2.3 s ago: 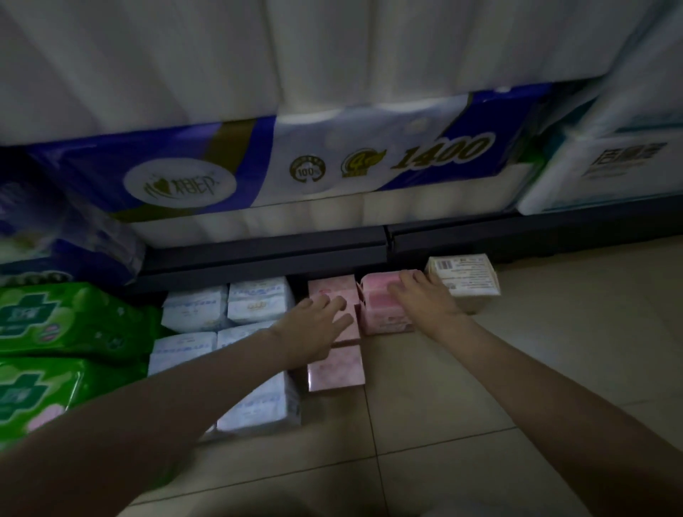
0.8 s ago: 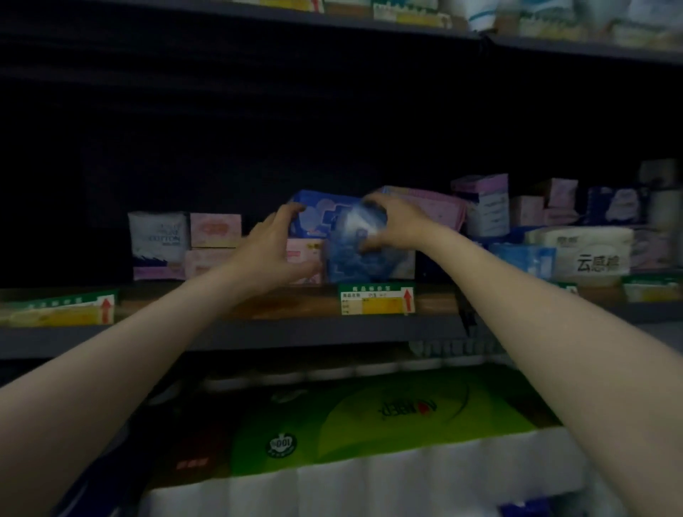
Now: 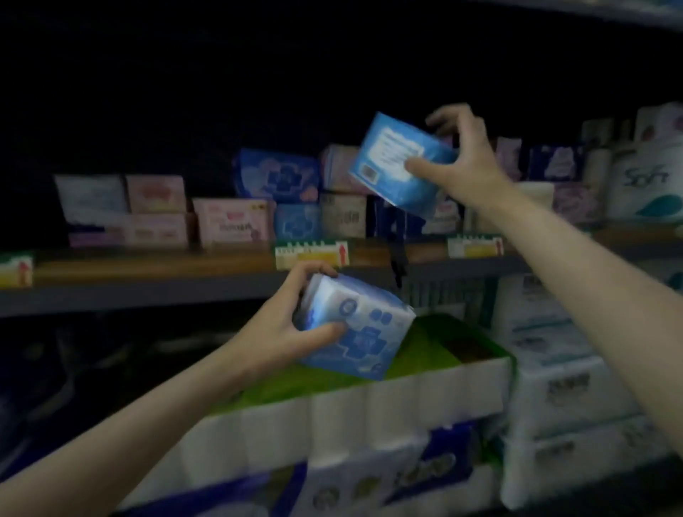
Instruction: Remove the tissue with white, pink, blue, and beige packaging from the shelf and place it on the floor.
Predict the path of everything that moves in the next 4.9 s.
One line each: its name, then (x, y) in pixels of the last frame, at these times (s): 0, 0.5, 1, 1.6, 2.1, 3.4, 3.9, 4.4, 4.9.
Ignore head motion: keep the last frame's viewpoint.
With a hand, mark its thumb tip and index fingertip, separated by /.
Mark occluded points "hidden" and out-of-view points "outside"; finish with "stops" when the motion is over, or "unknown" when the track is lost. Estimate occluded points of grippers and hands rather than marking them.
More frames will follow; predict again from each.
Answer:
light blue pack with cross print: (357, 325) outside outside outside outside outside outside stops
small bright blue pack: (403, 165) outside outside outside stops
left hand: (349, 328)/(342, 280) outside outside outside outside outside outside (323, 295)/(336, 268) (186, 207)/(190, 190)
right hand: (400, 163)/(422, 130) outside/(495, 504) outside outside outside outside outside/(522, 507) (407, 258)/(397, 261) (246, 230)/(245, 187)

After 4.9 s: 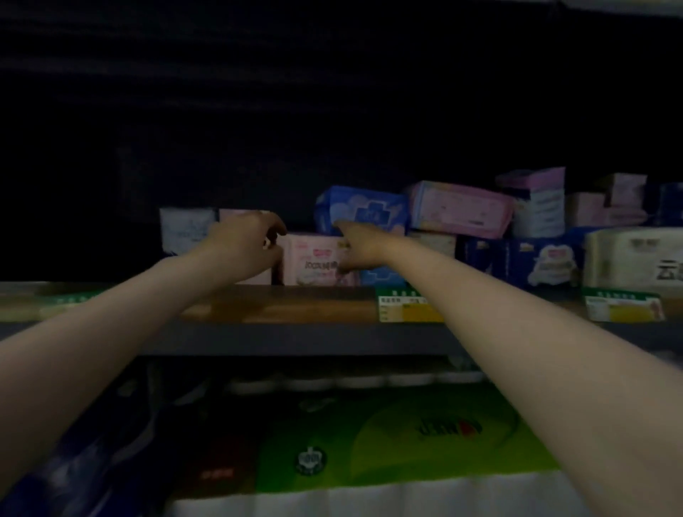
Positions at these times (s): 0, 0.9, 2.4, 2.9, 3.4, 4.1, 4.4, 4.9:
pink 100% cotton pack: (318, 260) (157, 217) outside outside outside outside outside outside
small pink box: (235, 216) (235, 216) outside outside outside outside outside outside
left hand: (282, 244)/(285, 226) (168, 209)/(137, 196) outside outside outside outside outside outside
right hand: (333, 268)/(333, 223) (259, 275)/(255, 234) outside outside outside outside outside outside

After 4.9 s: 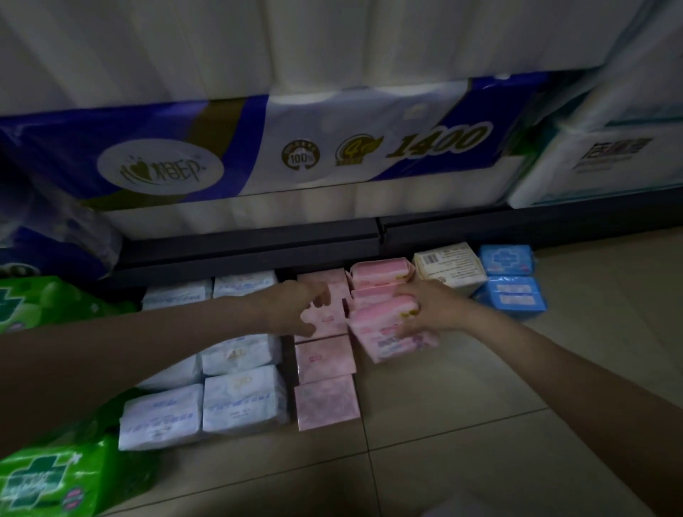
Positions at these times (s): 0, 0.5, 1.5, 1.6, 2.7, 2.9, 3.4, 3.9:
left hand: (319, 326)/(327, 302) (326, 229)/(339, 223) unknown
right hand: (390, 333)/(384, 299) (396, 248)/(388, 223) unknown

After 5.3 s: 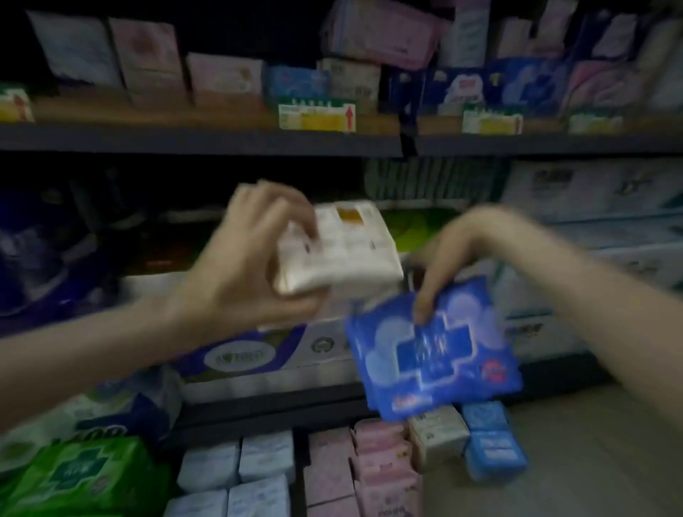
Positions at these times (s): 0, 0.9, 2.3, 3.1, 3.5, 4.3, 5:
beige pack with black lettering: (337, 250) (462, 426) hidden hidden hidden hidden (466, 484)
large blue pack with cross print: (433, 349) (572, 411) hidden hidden hidden hidden (544, 421)
navy 100% cotton pack: (446, 83) (446, 83) (446, 83) (367, 71) (321, 82) outside (419, 377)
large pink striped pack: (382, 32) (382, 32) (382, 32) (382, 32) (382, 35) outside (541, 361)
left hand: (328, 288)/(313, 233) (463, 408)/(450, 386) (376, 100)/(386, 81) (342, 63)/(325, 2) (309, 87)/(294, 62) outside (439, 369)/(424, 333)
right hand: (423, 334)/(413, 311) (566, 400)/(556, 381) (443, 81)/(437, 77) (334, 41)/(339, 39) (341, 60)/(322, 6) outside (490, 321)/(496, 284)

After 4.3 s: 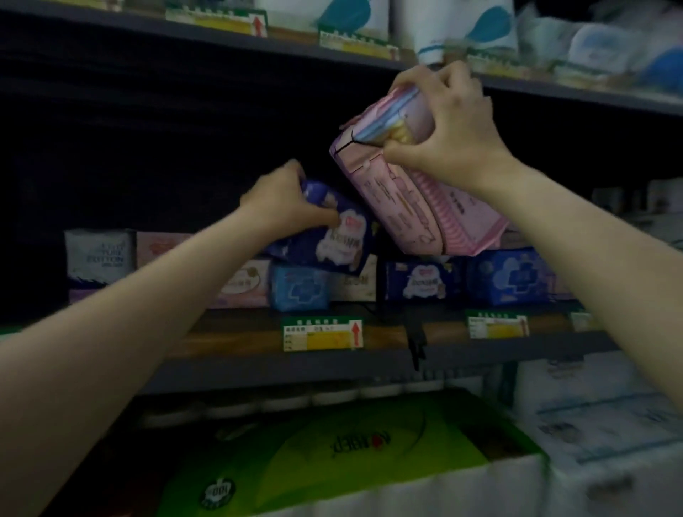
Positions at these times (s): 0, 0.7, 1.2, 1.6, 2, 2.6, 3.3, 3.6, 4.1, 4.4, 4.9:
navy 100% cotton pack: (323, 227) outside outside outside outside outside outside outside outside outside outside
large pink striped pack: (418, 176) outside outside outside outside outside outside outside outside outside outside
left hand: (340, 215)/(310, 185) outside outside outside outside outside outside outside outside outside outside
right hand: (381, 145)/(392, 90) outside outside outside outside outside outside outside outside outside outside

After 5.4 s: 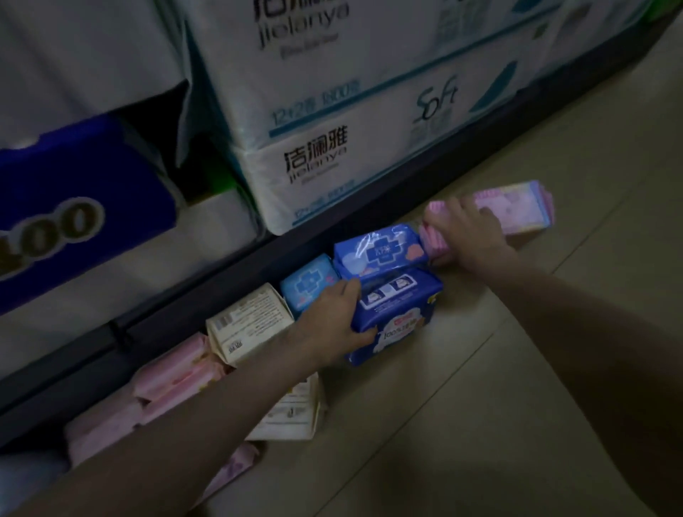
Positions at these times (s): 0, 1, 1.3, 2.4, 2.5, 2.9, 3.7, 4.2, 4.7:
beige pack with black lettering: (290, 410) (285, 401) (293, 378) (286, 383) stops
navy 100% cotton pack: (393, 313) (375, 344) (297, 338) (240, 367) (309, 324) (456, 259) (536, 165) (496, 154) (496, 154)
large pink striped pack: (489, 219) (442, 195) stops
left hand: (377, 325)/(362, 296) (293, 455)/(302, 381) (275, 392)/(258, 344) (154, 428)/(157, 384) (213, 379)/(212, 338) (354, 288)/(358, 252) (427, 238)/(437, 204) (419, 239)/(428, 210) (326, 238)/(342, 217)
right hand: (444, 248)/(426, 208) (380, 337)/(358, 313) (300, 341)/(292, 301) (258, 352)/(255, 310) (322, 315)/(316, 277) (462, 254)/(457, 229) (526, 176)/(523, 159) (465, 194)/(470, 171) (419, 199)/(403, 154)

